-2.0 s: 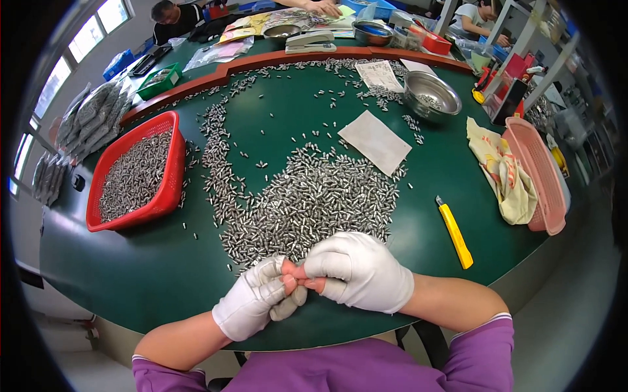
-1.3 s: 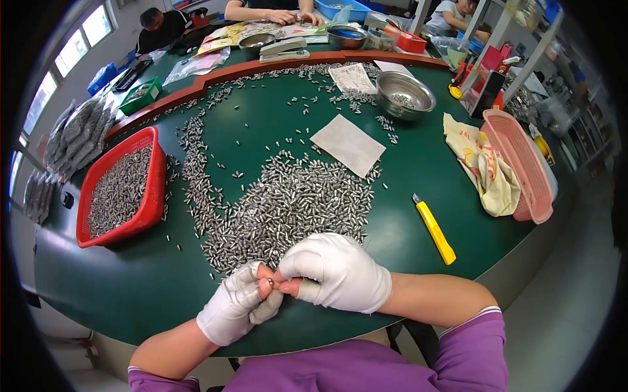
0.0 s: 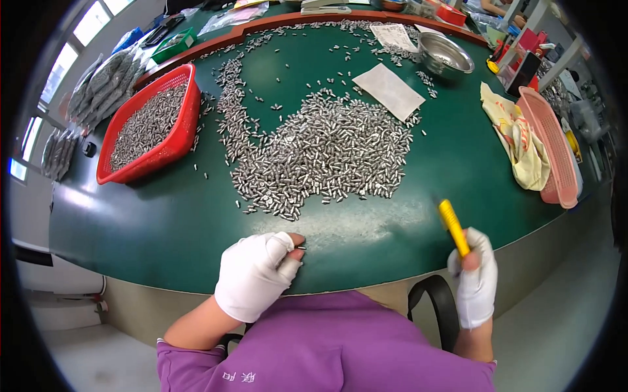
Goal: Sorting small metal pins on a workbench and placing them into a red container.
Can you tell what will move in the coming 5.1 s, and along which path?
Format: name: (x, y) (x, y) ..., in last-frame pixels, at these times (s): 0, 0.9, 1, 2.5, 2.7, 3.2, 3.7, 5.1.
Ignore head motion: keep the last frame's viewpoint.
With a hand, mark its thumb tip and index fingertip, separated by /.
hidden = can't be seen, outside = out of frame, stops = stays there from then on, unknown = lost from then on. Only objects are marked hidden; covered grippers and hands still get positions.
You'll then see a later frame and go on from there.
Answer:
yellow utility knife: (455, 230) (334, 272) (333, 272) (470, 180) stops
small metal pin: hidden hidden hidden hidden hidden (262, 181) (294, 211) hidden
left hand: (297, 251)/(297, 247) (292, 263)/(293, 260) (291, 264)/(291, 260) (289, 190)/(307, 190) (296, 199)/(305, 200) (254, 173)/(264, 184) (284, 212)/(289, 208) (307, 215)/(306, 211)
right hand: (471, 254)/(455, 235) (361, 307)/(340, 275) (362, 306)/(340, 274) (308, 202)/(301, 180) (315, 208)/(313, 191) (335, 196)/(338, 189) (327, 200)/(326, 191) (315, 220)/(319, 204)

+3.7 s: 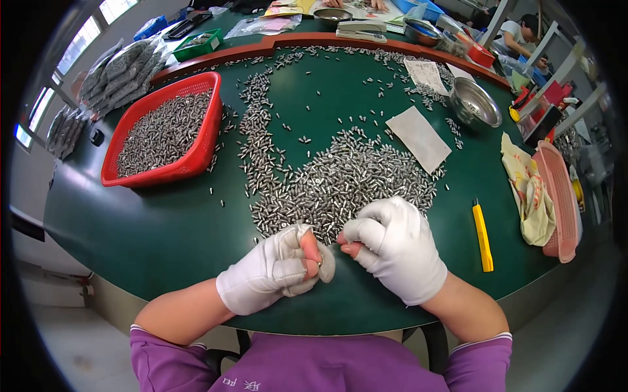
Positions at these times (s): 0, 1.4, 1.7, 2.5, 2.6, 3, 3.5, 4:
left hand: (312, 264)/(314, 258) (332, 266)/(329, 259) (334, 269)/(331, 261) unknown
right hand: (349, 247)/(349, 240) (336, 268)/(345, 256) (336, 272)/(340, 258) (339, 260)/(337, 249) (338, 258)/(339, 246) (338, 258)/(339, 247) (345, 238)/(346, 231) (350, 233)/(348, 223)

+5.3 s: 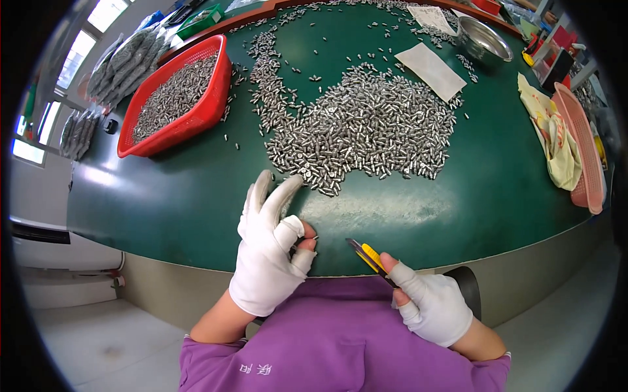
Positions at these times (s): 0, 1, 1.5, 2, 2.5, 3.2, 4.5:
yellow utility knife: (375, 261) (342, 259) (481, 169) (505, 174) stops
small metal pin: (315, 238) (315, 242) (299, 235) (309, 227) hidden hidden hidden
left hand: (300, 243)/(299, 235) (305, 246)/(295, 242) (296, 237)/(289, 232) (307, 231)/(303, 222) (310, 209)/(312, 203) (305, 203)/(317, 189) (323, 201)/(330, 192)
right hand: (393, 295)/(384, 253) (375, 299)/(349, 257) (492, 216)/(485, 173) (425, 189)/(422, 173) (369, 179)/(369, 169) (362, 189)/(365, 178) (361, 189)/(364, 180)

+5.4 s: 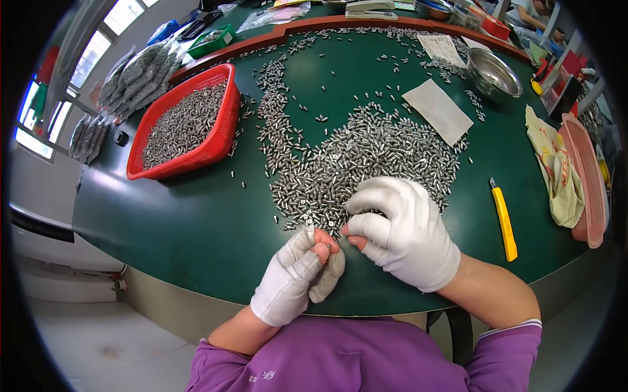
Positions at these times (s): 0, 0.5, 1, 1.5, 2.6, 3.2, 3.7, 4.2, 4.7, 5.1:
left hand: (323, 243)/(333, 251) (319, 246)/(332, 245) (325, 245)/(333, 246) (316, 247)/(327, 238) (334, 250)/(334, 251) (330, 249)/(336, 245) (323, 243)/(329, 243) (316, 248)/(330, 238) (331, 248)/(337, 243) (333, 247)/(332, 246)
right hand: (355, 243)/(357, 233) (356, 239)/(356, 228) (347, 253)/(353, 240) (358, 234)/(354, 226) (350, 250)/(355, 240) (403, 182)/(393, 157) (360, 241)/(357, 227) (356, 231)/(358, 219) (348, 244)/(352, 232) (348, 248)/(352, 237)

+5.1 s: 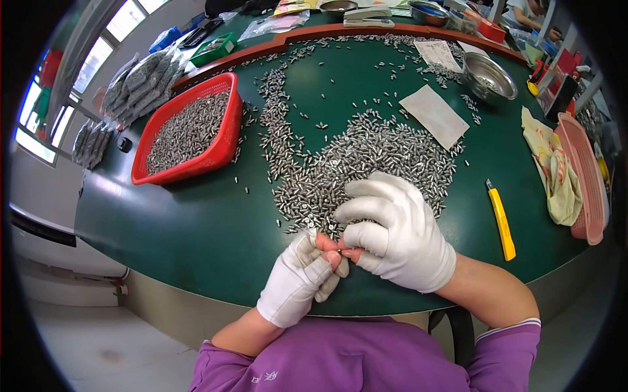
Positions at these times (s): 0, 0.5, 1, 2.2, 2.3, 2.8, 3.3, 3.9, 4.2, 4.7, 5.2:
yellow utility knife: (500, 220) (500, 220) (500, 220) (498, 206) (501, 204) (396, 316) (342, 296) (340, 297) (334, 293) (483, 196) (491, 212)
small metal pin: hidden (339, 254) (329, 243) (315, 277) (320, 277) (324, 282) (324, 287) (326, 288) (324, 287) (299, 274) hidden
left hand: (333, 249)/(332, 248) (334, 250)/(332, 250) (324, 240)/(329, 243) (301, 273)/(297, 269) (311, 282)/(306, 275) (311, 286)/(309, 281) (311, 288)/(306, 288) (315, 291)/(308, 288) (314, 291)/(309, 288) (299, 280)/(289, 273) (321, 269)/(320, 259)
right hand: (348, 250)/(352, 239) (348, 256)/(352, 240) (411, 156)/(416, 144) (493, 219)/(510, 193) (499, 214)/(512, 199) (394, 335)/(399, 293) (365, 334)/(346, 295) (364, 335)/(345, 294) (369, 331)/(344, 291) (492, 232)/(488, 197) (361, 218)/(352, 188)

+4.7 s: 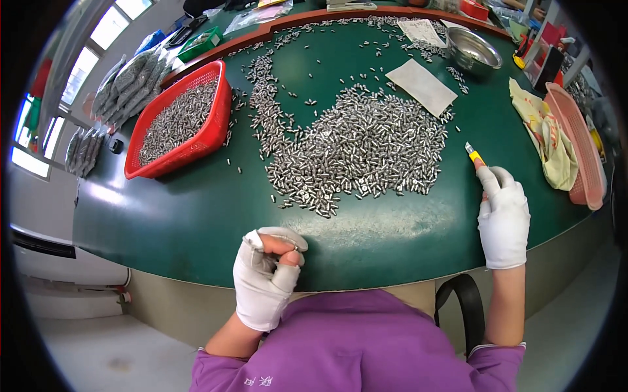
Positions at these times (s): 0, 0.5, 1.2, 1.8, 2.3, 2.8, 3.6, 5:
yellow utility knife: (477, 161) (487, 174) (487, 174) (487, 174) (487, 174) (487, 174) (479, 161) (357, 270)
left hand: (297, 255)/(285, 248) (318, 241)/(316, 231) (306, 219)/(318, 209) (323, 219)/(332, 212) (336, 215)/(343, 223) (329, 212)/(339, 222) (328, 251)/(323, 245) (329, 264)/(321, 264)
right hand: (490, 197)/(482, 161) (355, 187)/(344, 156) (380, 202)/(376, 187) (372, 200)/(370, 189) (362, 221)/(359, 206) (359, 221)/(357, 209) (467, 163)/(477, 135) (385, 304)/(364, 267)

